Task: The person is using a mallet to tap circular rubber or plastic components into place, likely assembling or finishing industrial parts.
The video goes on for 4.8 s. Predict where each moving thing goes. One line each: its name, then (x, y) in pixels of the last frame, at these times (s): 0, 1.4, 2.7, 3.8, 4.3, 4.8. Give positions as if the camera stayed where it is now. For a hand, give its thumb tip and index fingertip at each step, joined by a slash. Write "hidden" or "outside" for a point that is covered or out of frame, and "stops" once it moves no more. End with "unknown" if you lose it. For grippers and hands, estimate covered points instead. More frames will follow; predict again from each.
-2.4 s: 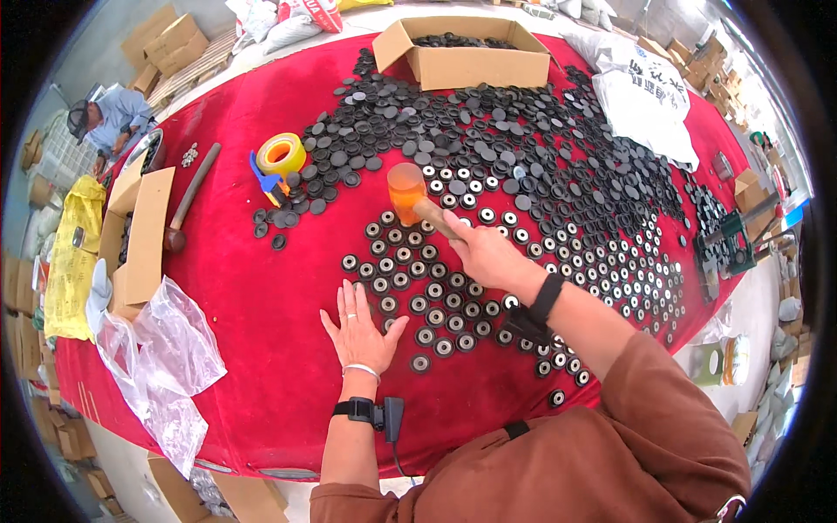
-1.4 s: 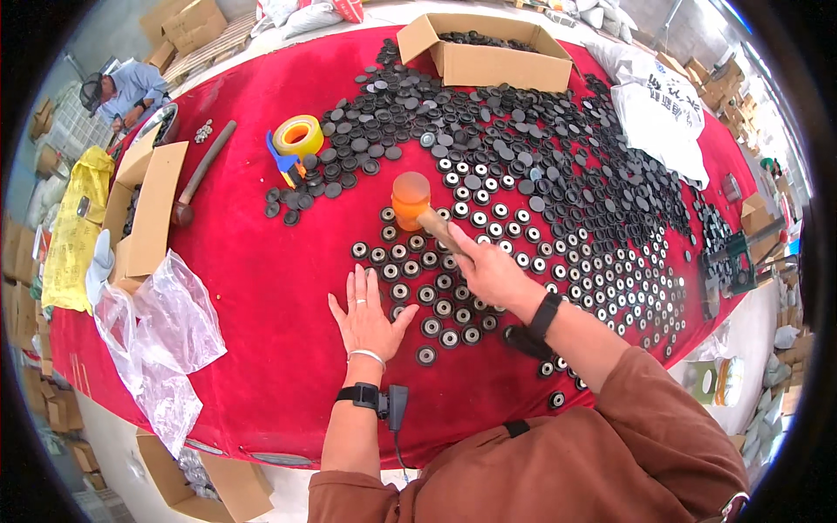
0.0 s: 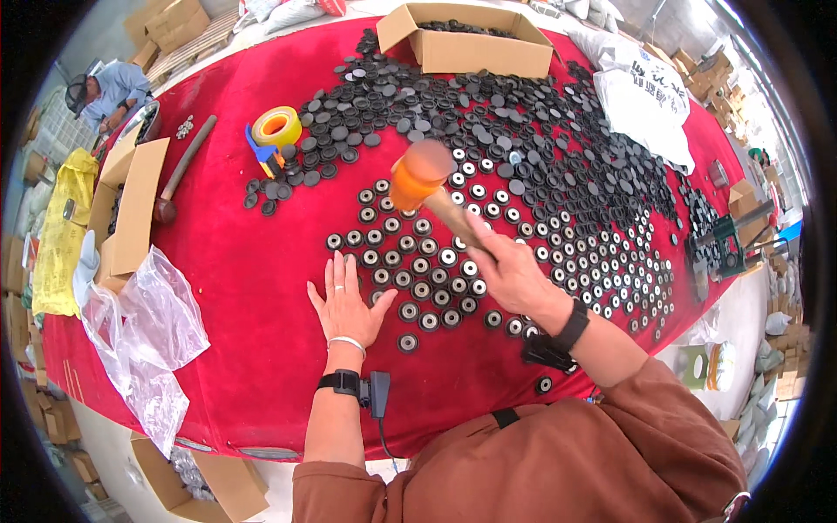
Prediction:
orange mallet with wooden handle: (439, 201) (399, 249) (347, 232) (407, 223) (416, 303) (448, 341)
right hand: (468, 258)/(466, 213) (445, 296)/(430, 252) (390, 272)/(374, 228) (446, 265)/(433, 226) (464, 330)/(446, 290) (490, 369)/(469, 332)

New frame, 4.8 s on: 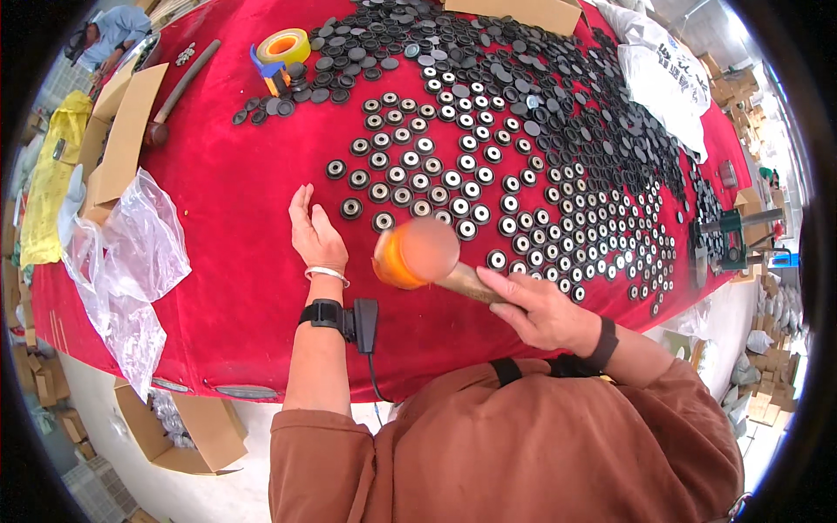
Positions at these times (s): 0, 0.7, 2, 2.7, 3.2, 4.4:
orange mallet with wooden handle: (451, 275) (540, 268) (581, 194) (542, 140) (557, 141) (565, 164)
left hand: (312, 209)/(301, 187) (356, 225)/(343, 207) (447, 129)/(433, 90) (448, 161)/(426, 121) (451, 118)/(437, 89) (486, 125)/(480, 103)
right hand: (493, 310)/(476, 265) (560, 316)/(560, 279) (596, 243)/(592, 213) (564, 188)/(561, 160) (575, 191)/(572, 163) (577, 215)/(577, 191)

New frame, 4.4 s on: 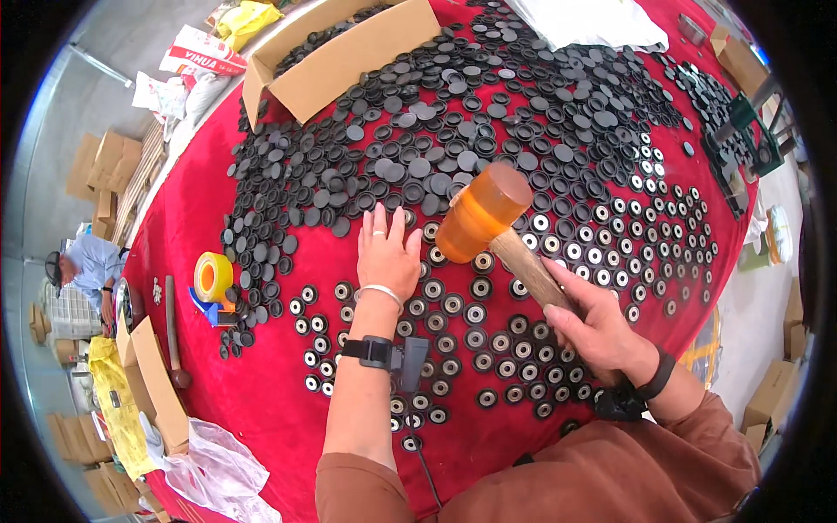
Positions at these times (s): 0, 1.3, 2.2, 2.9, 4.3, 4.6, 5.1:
orange mallet with wooden handle: (510, 248) (390, 238) (373, 290) (336, 283) (476, 246) (453, 231) (480, 239)
left hand: (414, 234)/(395, 209) (414, 398)/(377, 375) (424, 393)/(384, 371) (427, 397)/(386, 373) (421, 393)/(380, 370) stops
right hand: (548, 314)/(542, 267) (451, 274)/(420, 233) (423, 318)/(398, 283) (385, 304)/(357, 266) (525, 293)/(509, 249) (506, 280)/(489, 235) (522, 282)/(509, 242)

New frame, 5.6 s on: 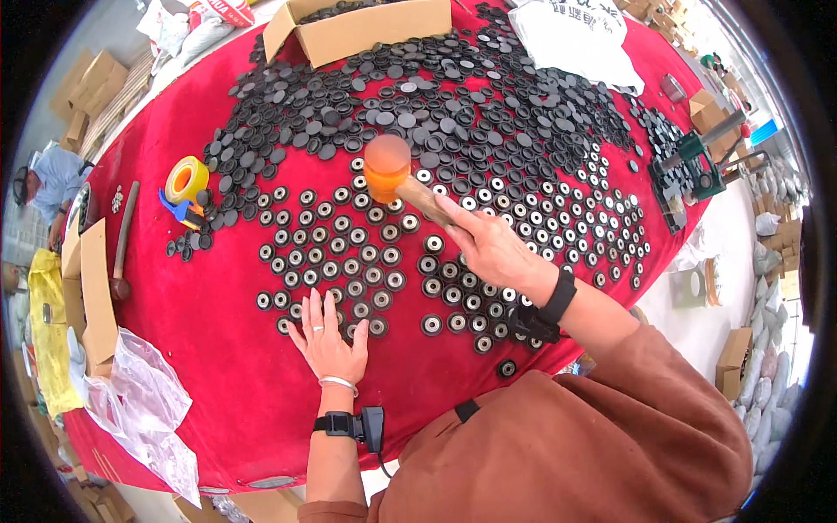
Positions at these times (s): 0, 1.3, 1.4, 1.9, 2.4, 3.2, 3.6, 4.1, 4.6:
orange mallet with wooden handle: (411, 191) (460, 236) (457, 250) (480, 264) (480, 298) (431, 340) (326, 408) (206, 340) (206, 349)
left hand: (363, 324)/(327, 294) (366, 325)/(329, 296) (364, 322)/(328, 293) (366, 315)/(329, 287) (365, 310)/(332, 285) (445, 383)/(451, 365) (339, 395)/(342, 387) (224, 340)/(220, 348) (346, 330)/(302, 285)
right hand: (452, 235)/(438, 197) (493, 277)/(485, 245) (491, 292)/(481, 256) (503, 319)/(495, 276) (504, 354)/(498, 310) (469, 393)/(461, 340) (460, 433)/(447, 386) (518, 363)/(536, 320) (476, 344)/(492, 290)

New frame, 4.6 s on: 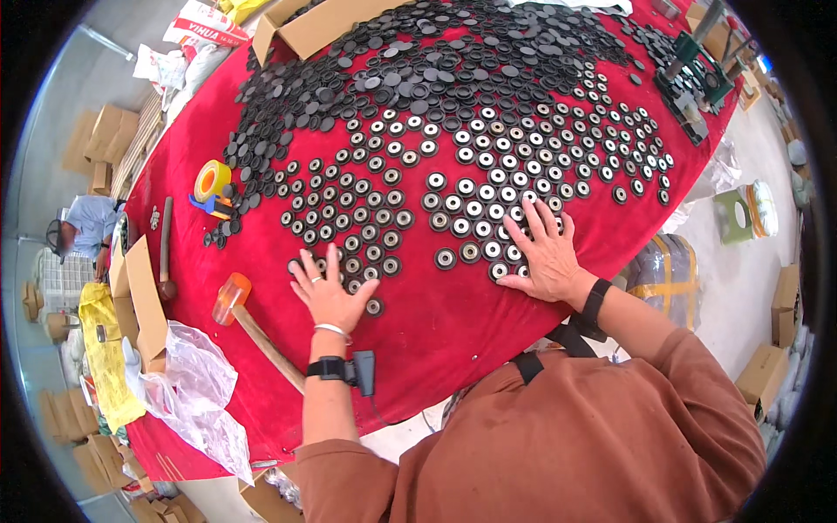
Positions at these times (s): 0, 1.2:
bunch of black discs with metal centers: (344, 229) (391, 231)
left hand: (374, 284)/(328, 247) (358, 203)/(320, 179)

